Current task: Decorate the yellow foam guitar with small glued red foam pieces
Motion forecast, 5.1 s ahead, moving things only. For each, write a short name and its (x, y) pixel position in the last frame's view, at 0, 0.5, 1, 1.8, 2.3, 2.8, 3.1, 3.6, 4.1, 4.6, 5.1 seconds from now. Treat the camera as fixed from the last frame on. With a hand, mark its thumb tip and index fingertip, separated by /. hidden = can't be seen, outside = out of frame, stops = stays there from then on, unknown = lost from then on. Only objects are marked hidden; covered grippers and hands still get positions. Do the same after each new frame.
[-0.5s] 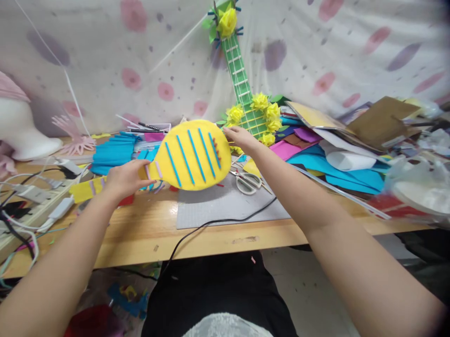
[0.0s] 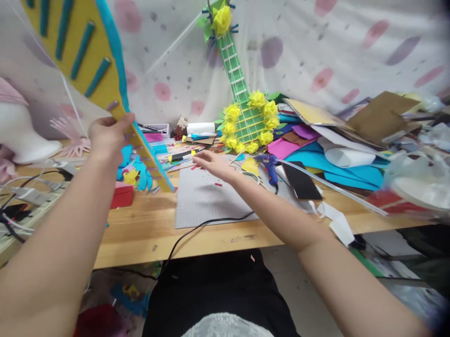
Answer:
yellow foam guitar: (88, 56) (130, 155) (146, 159) (138, 165) (122, 158) (120, 164) (120, 158) (98, 110) (158, 127) (155, 122) (154, 123)
left hand: (133, 116)/(124, 120) (159, 158)/(155, 159) (160, 174)/(160, 176) (178, 178)/(185, 165) (171, 173)/(177, 164) (168, 175)/(175, 165) (164, 170)/(172, 160) (175, 96)/(154, 86) (179, 79)/(155, 75) (161, 158)/(160, 148) (171, 163)/(167, 152)
right hand: (192, 158)/(193, 159) (193, 179)/(192, 181) (204, 169)/(202, 179) (211, 168)/(206, 183) (219, 155)/(214, 162) (212, 185)/(211, 168) (206, 182)/(207, 166) (192, 154)/(205, 136) (170, 152)/(175, 144) (173, 139)/(178, 134) (203, 146)/(200, 145)

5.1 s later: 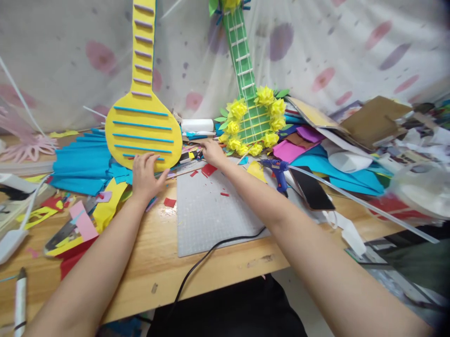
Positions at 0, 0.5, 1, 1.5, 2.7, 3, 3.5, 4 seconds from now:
brown cardboard piece: hidden (201, 141) (194, 120) (226, 129) (249, 157) (251, 157) (246, 159) (245, 166)
small red foam rectangle: (209, 169) (209, 169) (209, 169) (209, 169) (209, 169) (214, 166) (210, 169) (195, 142)
left hand: (166, 171)/(161, 157) (162, 176)/(157, 157) (173, 177)/(162, 157) (171, 172)/(172, 163) (216, 196)/(214, 188) (214, 180)/(213, 178) (212, 182)/(212, 169) (184, 192)/(185, 181)
right hand: (202, 148)/(198, 147) (206, 153)/(204, 150) (214, 120)/(207, 118) (249, 146)/(247, 139) (246, 178)/(250, 166) (248, 180)/(252, 166) (247, 180)/(250, 166) (266, 168)/(263, 164)

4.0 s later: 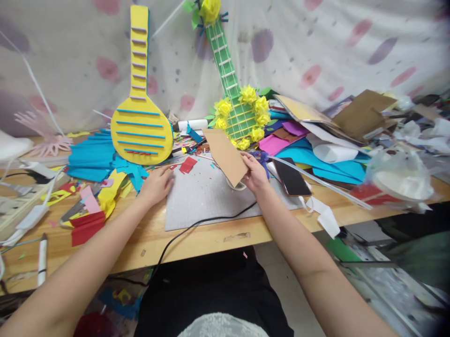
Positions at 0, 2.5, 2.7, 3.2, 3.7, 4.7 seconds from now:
brown cardboard piece: (226, 156) (215, 156) (209, 165) (204, 174) (199, 164) (193, 176)
left hand: (173, 179)/(175, 171) (196, 140)/(195, 127) (178, 138)/(182, 129) (161, 167)/(164, 162) (175, 177)/(176, 170) (196, 193)/(197, 182)
right hand: (242, 157)/(241, 154) (233, 169)/(236, 167) (228, 172)/(230, 170) (219, 176)/(223, 174) (219, 168)/(220, 163) (210, 192)/(207, 182)

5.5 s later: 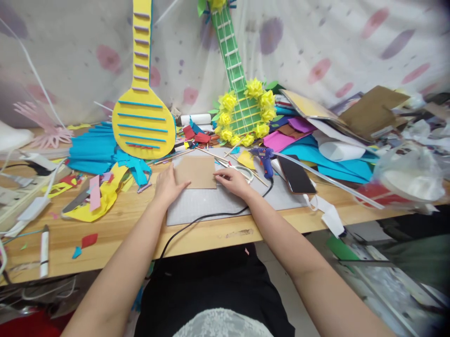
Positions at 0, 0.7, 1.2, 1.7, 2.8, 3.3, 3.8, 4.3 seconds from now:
brown cardboard piece: (196, 172) (189, 175) (197, 182) (195, 182) (197, 178) stops
black and yellow utility knife: (181, 147) (181, 147) (181, 147) (181, 147) (181, 147) (210, 149) (193, 163) (201, 160)
left hand: (190, 182)/(176, 164) (166, 169)/(163, 159) (173, 172)/(173, 160) (178, 171)/(178, 175) (173, 173)/(176, 165) (200, 186)/(192, 172) stops
right hand: (216, 179)/(212, 177) (216, 176)/(214, 177) (226, 172)/(224, 173) (206, 193)/(207, 175) (194, 144)/(190, 136) (212, 153)/(213, 156) (197, 168)/(191, 159) (203, 166)/(202, 157)

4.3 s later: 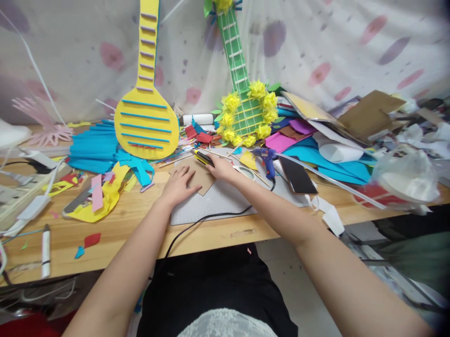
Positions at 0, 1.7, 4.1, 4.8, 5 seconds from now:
black and yellow utility knife: (205, 159) (219, 156) (227, 155) (226, 154) (222, 157)
metal ruler: (82, 199) (85, 196) hidden (210, 188) (208, 187)
left hand: (201, 186)/(195, 171) (116, 178)/(92, 184) unknown
right hand: (206, 166)/(204, 156) (218, 165)/(219, 161) (225, 160)/(225, 159) (223, 162)/(225, 158) (222, 166)/(223, 158)

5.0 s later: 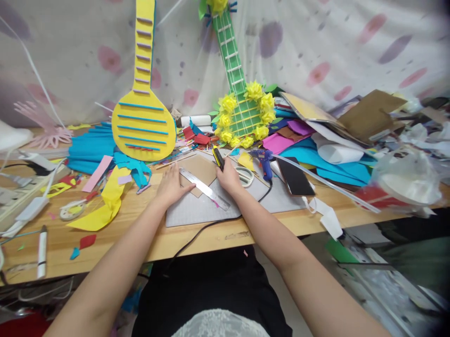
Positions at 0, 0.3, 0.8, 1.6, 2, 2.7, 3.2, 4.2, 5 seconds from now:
brown cardboard piece: (199, 172) (199, 178) (204, 187) (196, 188) (193, 186) (194, 188) (190, 187) stops
metal ruler: (205, 189) (205, 194) (208, 199) (198, 180) (206, 193) (204, 192) (199, 189) stops
left hand: (195, 185)/(179, 163) (195, 190)/(176, 165) (194, 195)/(182, 160) (187, 184)/(186, 172) (183, 184)/(179, 162) (191, 190)/(191, 176) (182, 188)/(172, 161) (164, 179)/(162, 158) (167, 179)/(163, 159)
right hand: (219, 167)/(220, 160) (224, 163)/(224, 155) (207, 169)/(211, 157) (195, 178)/(194, 170) (193, 172)/(189, 165) (192, 180)/(189, 169) (186, 180)/(185, 169) stops

